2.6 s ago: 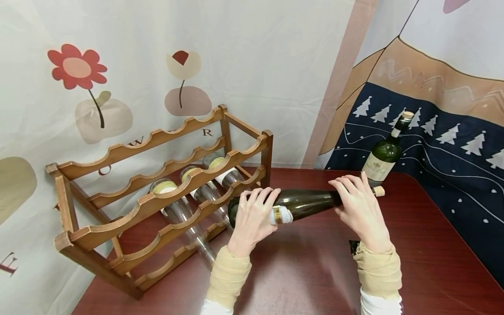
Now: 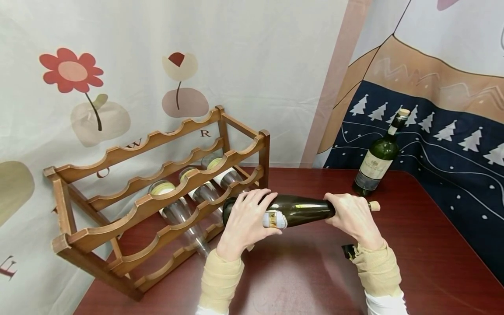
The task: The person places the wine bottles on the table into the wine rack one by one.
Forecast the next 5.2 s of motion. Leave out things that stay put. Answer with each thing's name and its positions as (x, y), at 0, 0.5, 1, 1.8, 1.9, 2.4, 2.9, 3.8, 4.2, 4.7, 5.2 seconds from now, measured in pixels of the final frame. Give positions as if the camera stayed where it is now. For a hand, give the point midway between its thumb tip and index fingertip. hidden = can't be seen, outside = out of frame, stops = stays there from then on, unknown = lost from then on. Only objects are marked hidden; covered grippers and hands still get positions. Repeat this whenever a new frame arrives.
dark tapered wine bottle with white and gold label: (291, 211) (284, 216) (271, 224) (249, 240) (247, 243) (234, 256) (220, 266) (202, 270) (193, 268) (179, 267) (169, 265)
left hand: (271, 215) (261, 206) (229, 194) (156, 198) (147, 201) (136, 204) stops
right hand: (322, 213) (315, 218) (305, 224) (288, 241) (286, 244) (277, 260) (267, 272) (245, 288) (234, 291) (213, 296) (196, 294)

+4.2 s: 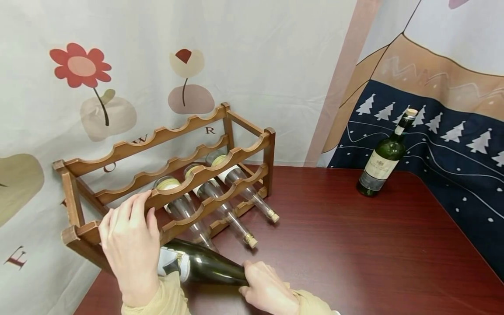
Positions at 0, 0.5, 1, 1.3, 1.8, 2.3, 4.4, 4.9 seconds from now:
dark tapered wine bottle with white and gold label: (197, 263) (184, 261) (174, 259) (170, 258) (165, 254) (163, 252) hidden hidden
right hand: (237, 286) (217, 291) (200, 289) (194, 289) (182, 287) (176, 283) unknown

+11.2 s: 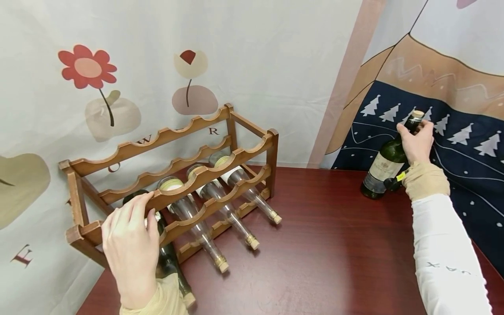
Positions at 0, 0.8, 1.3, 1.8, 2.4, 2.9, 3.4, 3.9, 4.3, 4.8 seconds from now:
green wine bottle with cream and gray label: (391, 157) (391, 158) (390, 162) (387, 168) (386, 168) (384, 166) (376, 172) (364, 186) (364, 194) (360, 200)
left hand: (143, 202) (143, 202) (143, 202) (142, 202) (144, 200) (148, 196) (187, 183) (240, 185) (276, 196) (295, 207)
right hand: (404, 120) (399, 126) (399, 128) (398, 130) (404, 129) (415, 123) (416, 136) (409, 157) (411, 170) (408, 179)

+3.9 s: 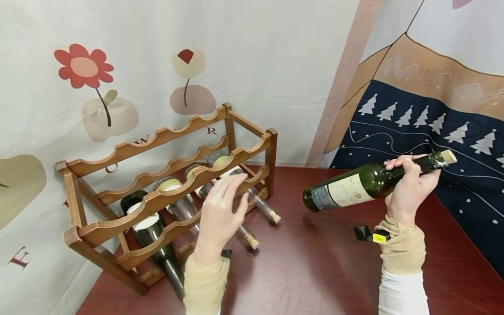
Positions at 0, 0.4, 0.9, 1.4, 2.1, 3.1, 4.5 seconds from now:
green wine bottle with cream and gray label: (364, 185) (364, 193) (359, 199) (351, 203) (342, 204) (335, 203) (319, 195)
left hand: (240, 185) (276, 195) (295, 206) (303, 212) (304, 212) (297, 210) (281, 205)
right hand: (407, 156) (410, 169) (407, 178) (398, 182) (389, 183) (382, 180) (351, 176)

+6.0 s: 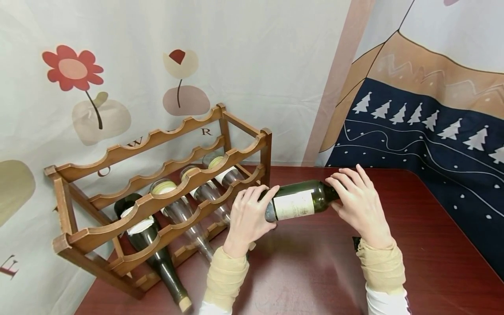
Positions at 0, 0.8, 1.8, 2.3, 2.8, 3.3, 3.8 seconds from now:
green wine bottle with cream and gray label: (308, 199) (308, 203) (305, 199) (303, 194) (304, 190) (301, 186) (295, 184)
right hand: (326, 188) (326, 200) (327, 202) (330, 200) (331, 198) (328, 196) (319, 197)

